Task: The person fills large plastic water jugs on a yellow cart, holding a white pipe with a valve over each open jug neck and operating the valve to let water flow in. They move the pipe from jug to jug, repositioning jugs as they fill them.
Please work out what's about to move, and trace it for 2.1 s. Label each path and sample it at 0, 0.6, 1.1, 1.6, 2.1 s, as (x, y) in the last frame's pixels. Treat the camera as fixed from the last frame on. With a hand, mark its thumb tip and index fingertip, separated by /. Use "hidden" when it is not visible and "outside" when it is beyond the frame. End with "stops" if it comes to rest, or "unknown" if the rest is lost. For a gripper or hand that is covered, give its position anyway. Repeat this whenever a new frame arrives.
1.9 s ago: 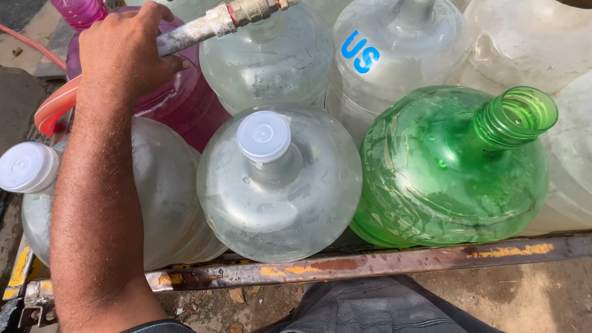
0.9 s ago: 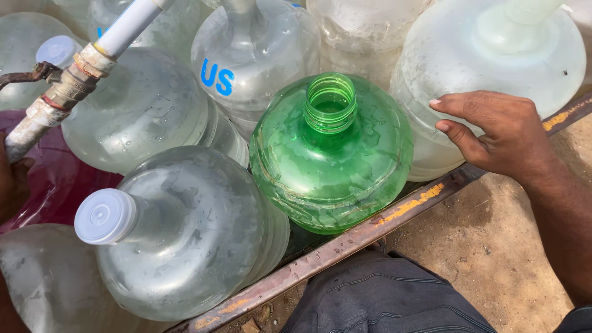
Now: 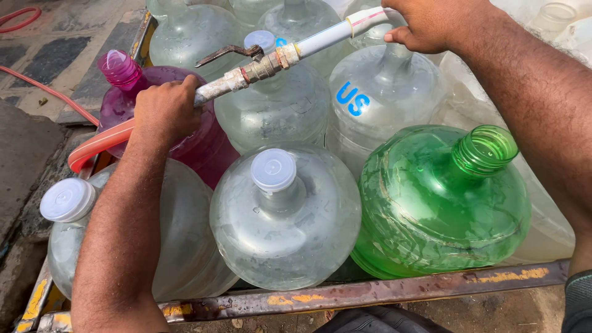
white pipe with metal valve and orange hose: (262, 68) (277, 62) (277, 66) (290, 73) (293, 69)
left hand: (198, 107)/(190, 92) (204, 92)/(211, 66) (204, 97)/(212, 69) (223, 107)/(209, 68) (242, 108)/(211, 63)
right hand: (387, 40)/(393, 15) (402, 31)/(420, 16) (407, 31)/(417, 14) (428, 31)/(433, 25) (429, 28)/(437, 24)

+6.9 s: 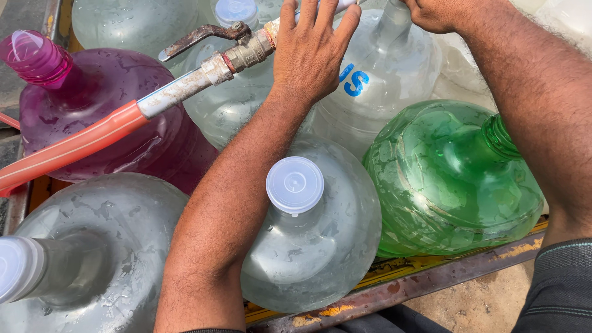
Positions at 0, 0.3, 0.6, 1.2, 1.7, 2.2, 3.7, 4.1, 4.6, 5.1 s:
white pipe with metal valve and orange hose: (244, 56) (250, 54) (255, 54) (259, 52) (262, 52) stops
left hand: (324, 47)/(351, 7) (330, 42)/(352, 6) (329, 44)/(355, 4) (335, 44)/(360, 5) (335, 45)/(361, 4) (336, 46)/(362, 5) (339, 46)/(365, 6) stops

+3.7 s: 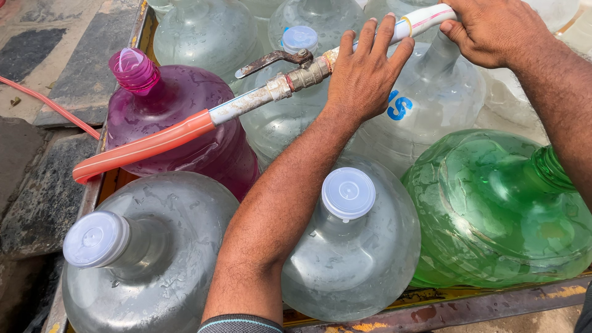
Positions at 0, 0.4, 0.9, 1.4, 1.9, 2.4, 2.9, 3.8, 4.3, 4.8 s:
right hand: (446, 25)/(453, 13) (447, 26)/(455, 15) (447, 27)/(456, 13) (449, 27)/(460, 17) (446, 29)/(460, 17) (449, 28)/(467, 23) (454, 28)/(471, 28) (450, 26)/(472, 27) (451, 27)/(471, 28) (454, 24)/(469, 20)

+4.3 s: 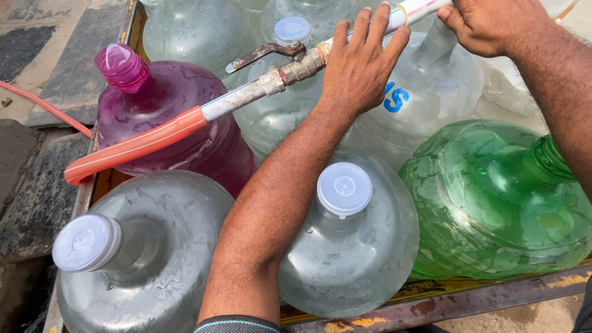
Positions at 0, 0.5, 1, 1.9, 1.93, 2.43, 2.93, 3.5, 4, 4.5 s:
left hand: (375, 62)/(403, 26) (375, 62)/(403, 26) (375, 63)/(404, 26) (377, 64)/(405, 25) (377, 64)/(405, 25) (376, 64)/(405, 25) (376, 63)/(404, 26) (374, 61)/(410, 24) (376, 53)/(399, 9) (379, 48)/(402, 5)
right hand: (444, 14)/(465, 15) (447, 12)/(463, 7) (447, 11)/(462, 6) (445, 10)/(462, 7) (445, 10)/(462, 7) (444, 9)/(461, 8) (443, 11)/outside (444, 15)/(461, 10) (447, 17)/(461, 17) unknown

